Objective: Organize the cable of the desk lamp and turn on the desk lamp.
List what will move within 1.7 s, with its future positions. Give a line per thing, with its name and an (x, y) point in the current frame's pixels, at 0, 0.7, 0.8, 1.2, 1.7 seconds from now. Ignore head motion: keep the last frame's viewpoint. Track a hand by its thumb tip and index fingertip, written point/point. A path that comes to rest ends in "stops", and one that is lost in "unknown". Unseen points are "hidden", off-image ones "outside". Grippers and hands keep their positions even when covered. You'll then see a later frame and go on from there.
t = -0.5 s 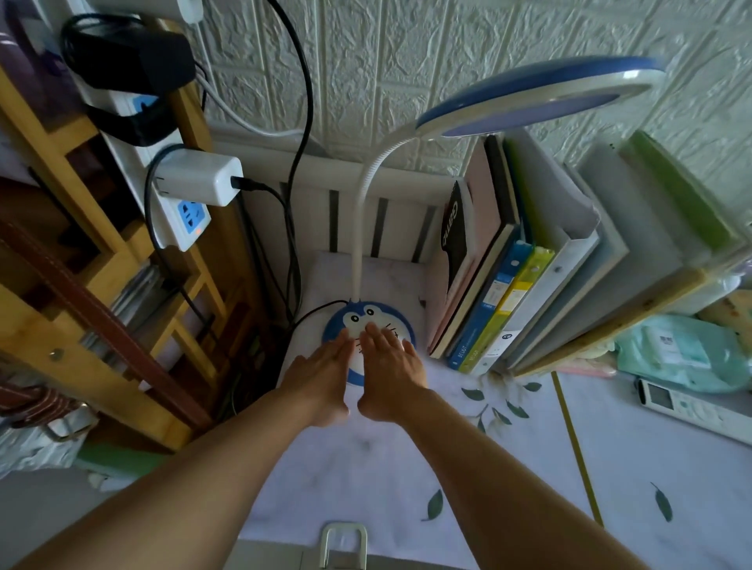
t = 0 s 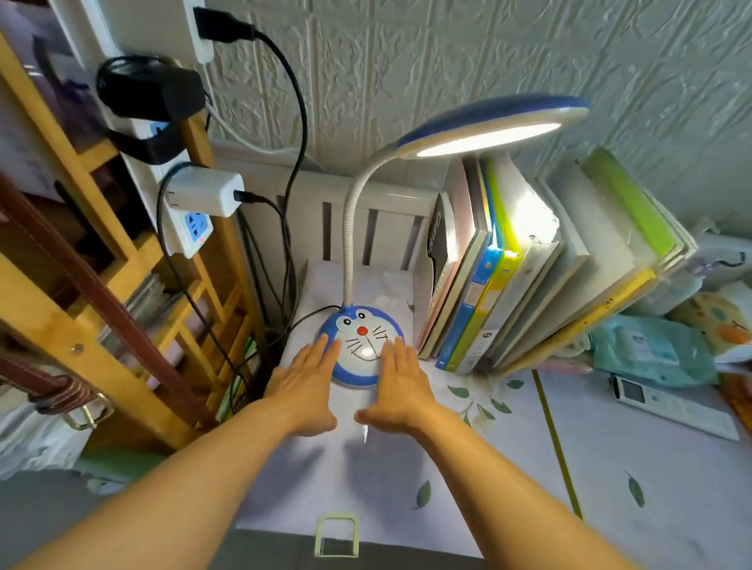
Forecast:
right hand: (355, 411)/(387, 335) (360, 404)/(379, 332) (358, 402)/(370, 329) (356, 395)/(355, 326) (365, 389)/(357, 325)

